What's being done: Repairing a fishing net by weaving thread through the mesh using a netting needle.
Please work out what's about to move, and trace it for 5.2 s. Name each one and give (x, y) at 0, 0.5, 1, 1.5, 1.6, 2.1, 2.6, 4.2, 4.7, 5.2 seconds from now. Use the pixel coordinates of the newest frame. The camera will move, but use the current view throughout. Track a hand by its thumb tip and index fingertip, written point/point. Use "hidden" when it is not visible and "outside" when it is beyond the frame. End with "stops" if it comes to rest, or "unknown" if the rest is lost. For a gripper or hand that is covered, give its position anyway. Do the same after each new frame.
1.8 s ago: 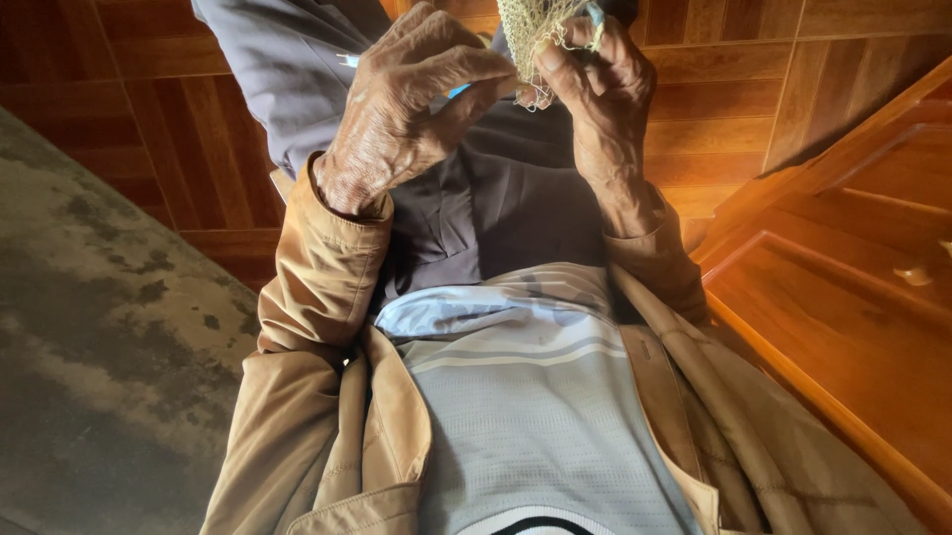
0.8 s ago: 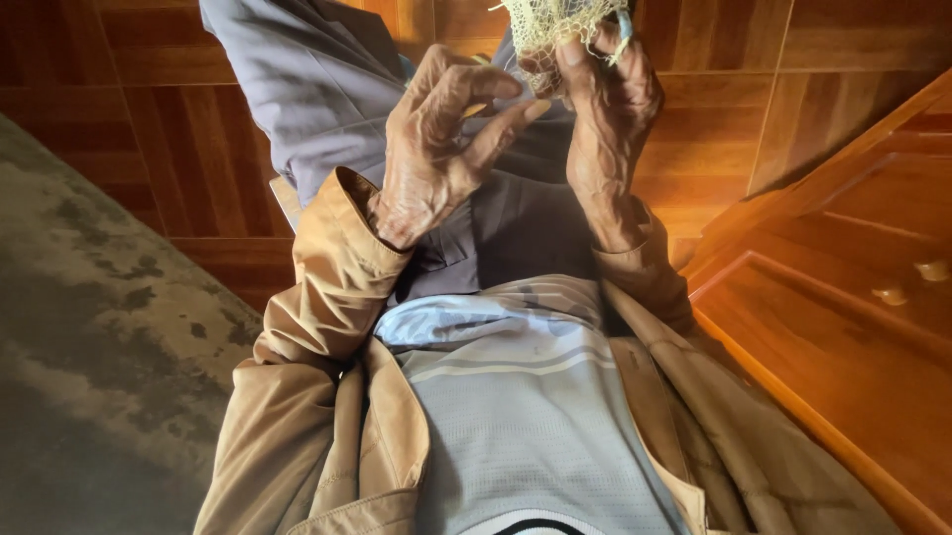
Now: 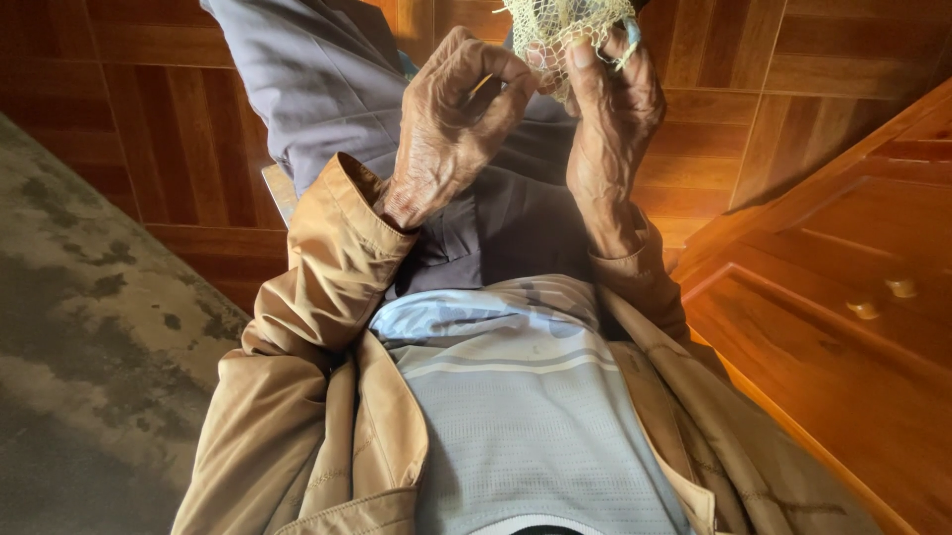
pale yellow fishing net: (565, 30) (564, 37) (569, 41) (574, 41) (574, 43) (570, 47) (566, 50) (548, 37) (568, 28) (577, 29)
netting needle wound with light blue thread: hidden hidden hidden hidden hidden hidden hidden (551, 88) (556, 298) (370, 243)
left hand: (528, 77)/(517, 88) (521, 74)/(508, 91) (470, 62)/(489, 58) (523, 55)/(539, 54) (526, 58)/(559, 51) (487, 79)/(547, 74) (512, 75)/(536, 87) (628, 191)/(651, 191) (517, 292)/(581, 282) (373, 239)/(399, 219)
right hand: (583, 52)/(594, 39) (585, 51)/(590, 39) (593, 57)/(602, 44) (586, 59)/(599, 46) (583, 60)/(596, 48) (572, 62)/(590, 56) (563, 67)/(584, 56) (586, 89)/(587, 75) (600, 29)/(601, 34) (609, 37)/(616, 20)

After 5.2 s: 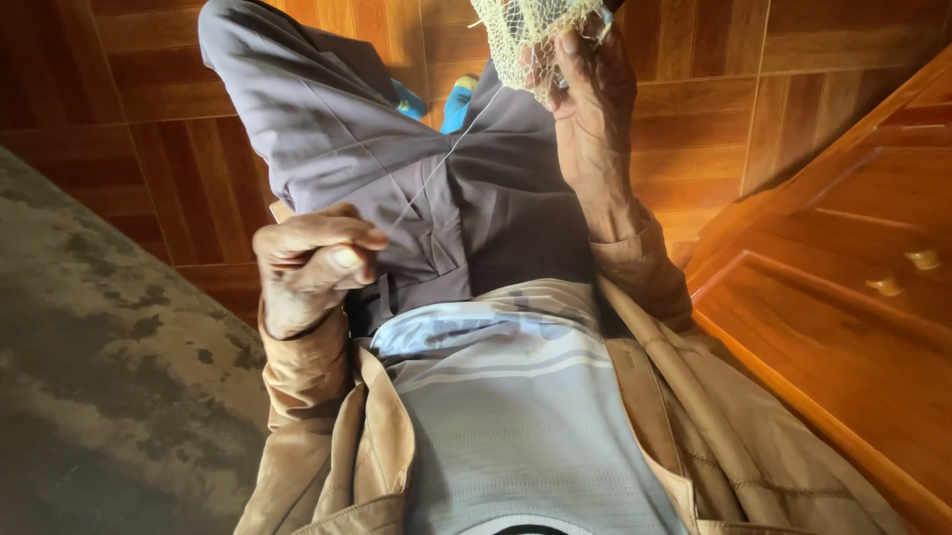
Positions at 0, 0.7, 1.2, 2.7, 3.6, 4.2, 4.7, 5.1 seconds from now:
pale yellow fishing net: (533, 36) (527, 40) (528, 45) (522, 43) (516, 45) (516, 44) (524, 42) (528, 40)
netting needle wound with light blue thread: (351, 259) (212, 196) (207, 136) (492, 85) (485, 83) (467, 90) (470, 94) (483, 82)
left hand: (353, 254)/(378, 233) (210, 196)/(226, 170) (214, 152)/(245, 129) (484, 91)/(491, 76) (469, 91)/(473, 88) (490, 94)/(489, 77) (496, 84)/(504, 45) (503, 80)/(511, 35)
right hand: (564, 40)/(570, 22) (565, 44)/(567, 35) (570, 46)/(572, 34) (546, 57)/(552, 51) (542, 59)/(553, 52) (543, 60)/(553, 46) (537, 62)/(544, 44) (540, 69)/(540, 45)

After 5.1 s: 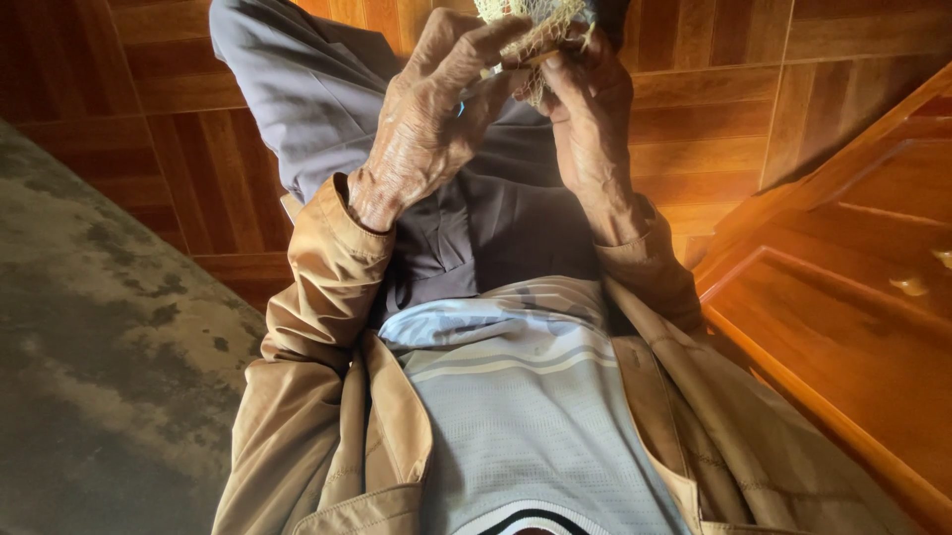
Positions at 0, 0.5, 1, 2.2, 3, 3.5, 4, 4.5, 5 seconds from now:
pale yellow fishing net: (538, 27) (531, 20) (523, 36) (526, 41) (524, 40) (526, 17) (520, 19) (509, 27) (513, 31)
netting needle wound with light blue thread: (491, 71) (513, 58) (491, 100) (468, 90) (477, 88) (518, 59) (509, 76) (499, 97) (506, 74)
left hand: (512, 69)/(520, 22) (517, 55)/(529, 33) (466, 108)/(487, 83) (495, 91)/(499, 72) (494, 85)/(483, 77) (501, 43)/(492, 36) (546, 61)/(547, 69) (418, 236)/(511, 155) (620, 271)/(648, 276)
right hand: (550, 57)/(551, 32) (538, 66)/(542, 42) (539, 57)/(543, 43) (546, 54)/outside (541, 58)/(551, 35) (533, 65)/(532, 45) (533, 115)/(545, 59) (525, 146)/(497, 63) (524, 48)/(532, 35)

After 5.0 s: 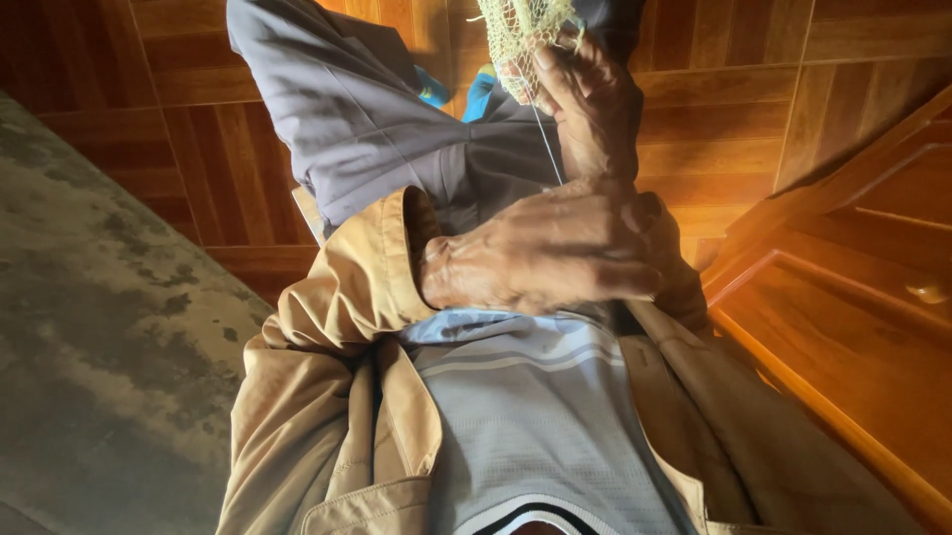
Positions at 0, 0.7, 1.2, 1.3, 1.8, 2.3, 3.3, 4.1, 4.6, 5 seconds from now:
pale yellow fishing net: (528, 33) (533, 56) (521, 47) (524, 49) (529, 49) (530, 49) (538, 24) (534, 28) stops
netting needle wound with light blue thread: (522, 77) (541, 29) (499, 102) (494, 111) (474, 145) (470, 174) (478, 164) (479, 157) (475, 157) (497, 153)
left hand: (630, 277)/(659, 283) (464, 0)/(501, 26) unknown
right hand: (539, 50)/(547, 37) (535, 71)/(538, 57) (536, 79)/(543, 46) (532, 85)/(542, 49) (523, 82)/(543, 49) (522, 81)/(550, 36) (554, 53)/(581, 3) (529, 70)/(551, 35) (532, 71)/(583, 6) (535, 79)/(565, 44)

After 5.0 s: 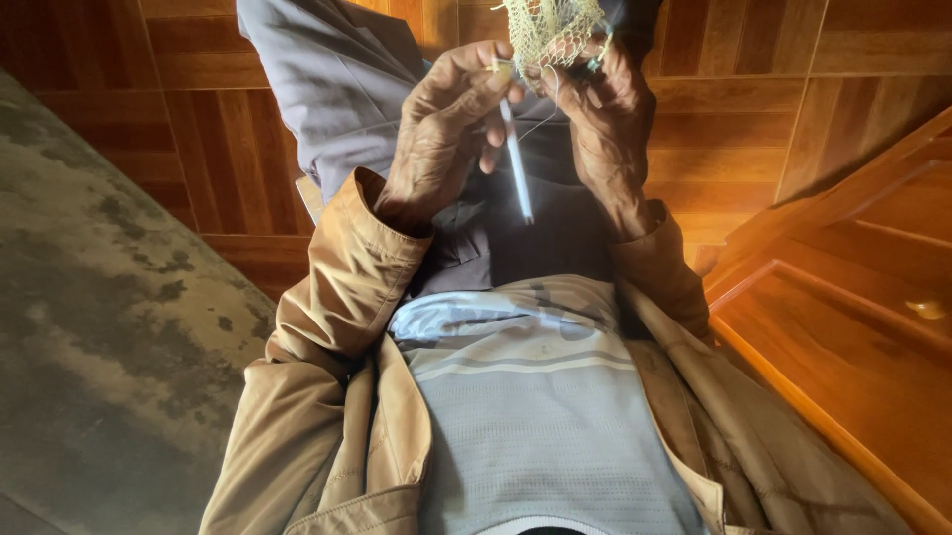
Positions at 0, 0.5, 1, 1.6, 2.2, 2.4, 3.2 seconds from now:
pale yellow fishing net: (553, 30) (550, 39) (548, 48) stops
netting needle wound with light blue thread: (513, 149) (519, 139) (442, 77) (485, 100) (473, 117) (478, 110) (495, 111)
left hand: (501, 80)/(506, 58) (472, 76)/(475, 70) (348, 58)/(349, 59) (507, 109)/(499, 106) (512, 103)/(510, 96) (500, 107)/(489, 92) (521, 98)/(523, 88)
right hand: (553, 76)/(585, 41) (540, 80)/(562, 46) (541, 78)/(569, 66) (534, 72)/(556, 69) (532, 73)/(556, 62) (532, 70)/(550, 64) (536, 67)/(550, 69)

